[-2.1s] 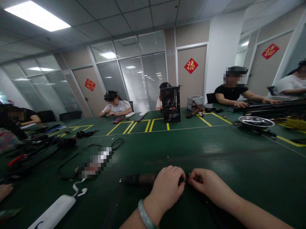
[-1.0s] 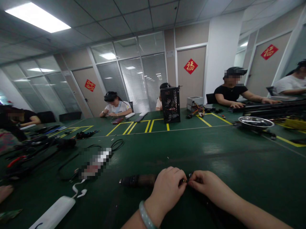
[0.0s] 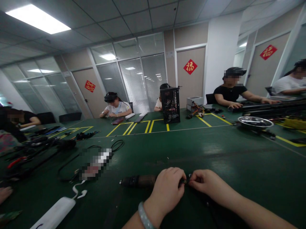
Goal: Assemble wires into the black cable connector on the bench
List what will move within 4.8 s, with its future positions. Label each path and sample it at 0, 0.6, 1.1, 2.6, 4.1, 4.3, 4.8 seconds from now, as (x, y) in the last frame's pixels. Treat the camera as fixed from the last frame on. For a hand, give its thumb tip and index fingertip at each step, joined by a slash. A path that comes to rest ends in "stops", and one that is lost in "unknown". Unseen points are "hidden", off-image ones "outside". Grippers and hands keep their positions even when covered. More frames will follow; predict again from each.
black corded electric screwdriver: (154, 181) (154, 181) (154, 181) (154, 181) hidden hidden outside
left hand: (182, 184)/(186, 181) (184, 183)/(186, 182) (185, 184)/(186, 181) (182, 183)/(185, 183) (193, 193)/(191, 174) unknown

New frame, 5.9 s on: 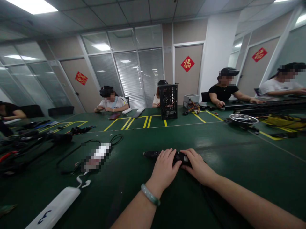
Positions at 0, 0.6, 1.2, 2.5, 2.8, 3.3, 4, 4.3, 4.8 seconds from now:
black corded electric screwdriver: (167, 156) (167, 161) (162, 165) (158, 167) stops
left hand: (181, 162)/(178, 151) (186, 168)/(178, 156) (180, 172)/(181, 159) (183, 169)/(185, 165) stops
right hand: (185, 165)/(181, 152) (200, 175)/(203, 176) (197, 167)/(196, 168) (191, 169)/(190, 169) (191, 169)/(190, 169) (192, 167)/(188, 168) (190, 167)/(189, 169) stops

